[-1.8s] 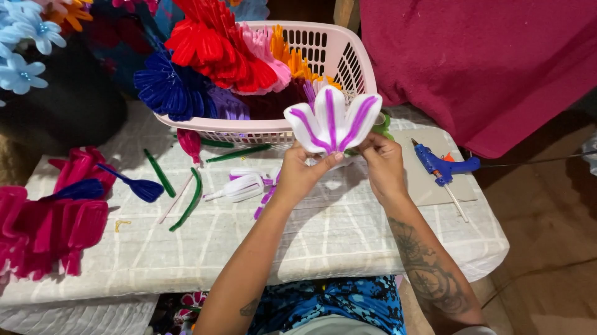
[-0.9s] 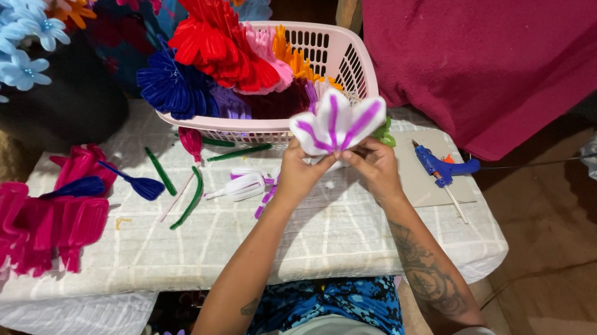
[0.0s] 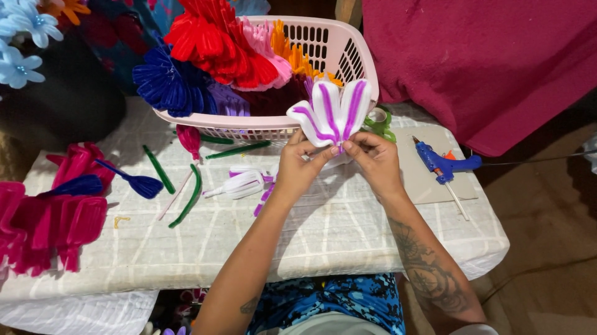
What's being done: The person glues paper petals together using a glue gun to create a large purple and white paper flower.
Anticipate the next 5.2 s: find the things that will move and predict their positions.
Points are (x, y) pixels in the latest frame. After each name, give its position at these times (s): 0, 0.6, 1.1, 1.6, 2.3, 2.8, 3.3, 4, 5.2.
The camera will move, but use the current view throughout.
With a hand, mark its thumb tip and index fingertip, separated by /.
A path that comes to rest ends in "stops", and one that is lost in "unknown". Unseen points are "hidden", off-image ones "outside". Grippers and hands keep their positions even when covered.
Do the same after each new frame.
white and purple petal cluster: (332, 116) (333, 118) (336, 115) (341, 118) (349, 132) (351, 138) (351, 137) (364, 133) (354, 120)
left hand: (340, 149)/(336, 143) (337, 151)/(333, 144) (338, 149)/(334, 139) (340, 154)/(336, 143) (342, 169)/(340, 149) (342, 174)/(342, 159) (341, 173)/(340, 162) (341, 160)/(334, 150) (342, 155)/(335, 145)
right hand: (344, 140)/(346, 142) (339, 142)/(341, 143) (338, 143)/(343, 140) (340, 149)/(342, 140) (338, 170)/(344, 137) (342, 175)/(347, 136) (345, 174)/(350, 136) (343, 167)/(352, 133) (354, 154)/(351, 139)

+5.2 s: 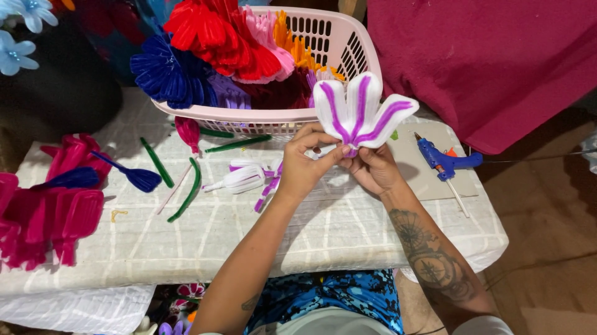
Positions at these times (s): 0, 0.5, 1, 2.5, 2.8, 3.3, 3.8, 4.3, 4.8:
white and purple petal cluster: (360, 114) (356, 114) (357, 117) (382, 115) (395, 101) (385, 102) (385, 102) (337, 119) (341, 119)
left hand: (347, 150)/(340, 140) (349, 150)/(342, 144) (354, 154)/(348, 145) (324, 132)/(321, 121) (324, 133)/(318, 122) (332, 141)/(323, 131) (316, 131)/(325, 123) (334, 143)/(331, 133) (335, 148)/(332, 137)
right hand: (359, 149)/(355, 134) (358, 143)/(356, 142) (357, 146)/(358, 135) (387, 140)/(381, 131) (394, 132)/(384, 130) (393, 131)/(390, 128) (389, 128)/(387, 123) (359, 138)/(360, 134) (365, 132)/(362, 133)

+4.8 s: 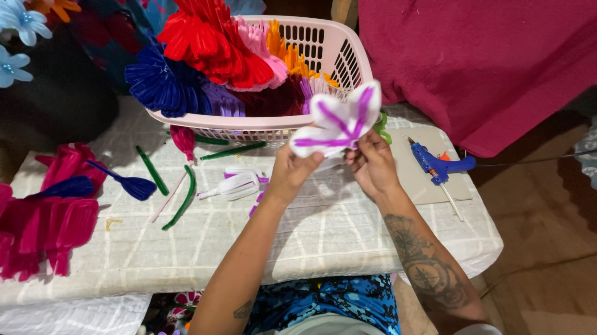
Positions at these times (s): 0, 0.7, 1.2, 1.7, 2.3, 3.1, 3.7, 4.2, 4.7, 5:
white and purple petal cluster: (337, 123) (336, 158) (322, 166) (321, 170) (330, 180) (348, 189) (358, 191) stops
left hand: (330, 150)/(327, 141) (311, 145)/(329, 129) (325, 153)/(323, 137) (325, 153)/(321, 140) (336, 169)/(336, 154) (351, 166)/(334, 165) (356, 172)/(366, 167) (358, 174)/(369, 170) stops
right hand: (361, 135)/(358, 136) (364, 129)/(358, 132) (361, 124)/(354, 127) (383, 124)/(375, 142) (463, 184)/(441, 151) (436, 173)/(440, 157) (437, 172)/(434, 167) (430, 172)/(426, 169) stops

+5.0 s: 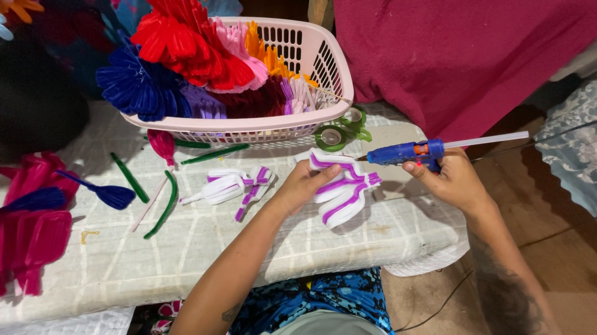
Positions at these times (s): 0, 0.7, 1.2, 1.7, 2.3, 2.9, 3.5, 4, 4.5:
white and purple petal cluster: (340, 187) (338, 186) (337, 185) (337, 184) (337, 184) (336, 184) (336, 184) (330, 184) (323, 186)
blue glue gun: (409, 154) (408, 156) (408, 158) (407, 161) (408, 163) (413, 162) (420, 162) (430, 157) (415, 147)
left hand: (339, 168)/(349, 165) (337, 167)/(346, 163) (336, 167)/(345, 162) (336, 166)/(344, 160) (335, 165)/(344, 161) (334, 165)/(343, 159) (334, 165)/(341, 159) (333, 170)/(339, 154) (328, 174)/(335, 157)
right hand: (407, 164)/(403, 162) (407, 167)/(409, 170) (407, 169)/(408, 171) (407, 171)/(412, 176) (409, 173)/(411, 176) (412, 173)/(413, 173) (419, 172)/(417, 172) (425, 166)/(429, 162) (422, 157)/(420, 139)

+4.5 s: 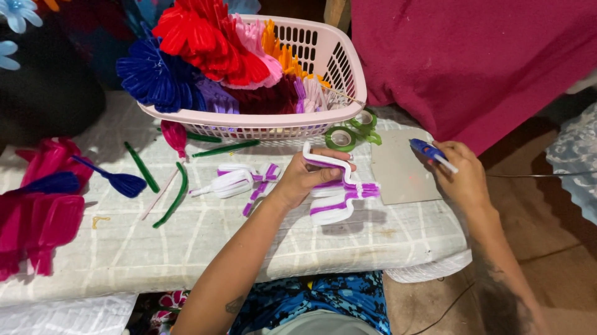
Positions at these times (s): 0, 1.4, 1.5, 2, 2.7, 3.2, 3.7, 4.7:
white and purple petal cluster: (335, 185) (246, 152) (245, 149) (306, 183) (311, 186) stops
blue glue gun: (428, 152) (428, 167) stops
white petal with purple stripe: hidden (314, 164) (311, 160) (355, 140) (338, 151) (334, 154) stops
left hand: (341, 173)/(348, 158) (245, 137)/(246, 120) (245, 132)/(247, 116) (314, 173)/(317, 161) (321, 177)/(324, 172) stops
right hand: (434, 163)/(433, 144) (322, 174)/(314, 158) (322, 165)/(316, 159) (358, 137)/(359, 126) (340, 152)/(344, 144) (338, 155)/(340, 148) stops

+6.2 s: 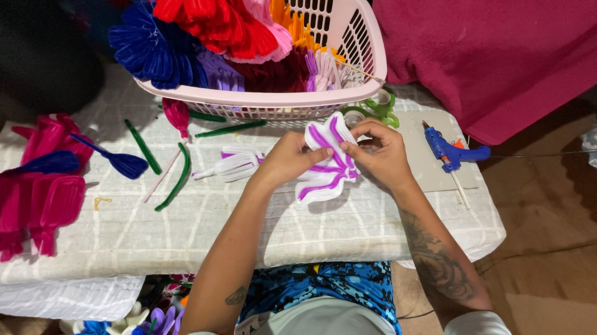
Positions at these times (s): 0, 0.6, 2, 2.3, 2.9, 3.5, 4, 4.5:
white and purple petal cluster: (326, 167) (323, 167) (356, 127) (352, 125) (337, 111) stops
white petal with purple stripe: (340, 137) (343, 139) (401, 121) (393, 119) (376, 101) stops
left hand: (336, 152)/(333, 155) (331, 157)/(325, 155) (358, 170)/(349, 142) (359, 158)/(348, 131) (346, 148)/(329, 123) (346, 149)/(325, 112) (348, 150)/(326, 114) (349, 152)/(330, 115)
right hand: (340, 144)/(347, 137) (332, 149)/(338, 134) (374, 121)/(384, 117) (367, 124)/(377, 127) (362, 126)/(363, 133) stops

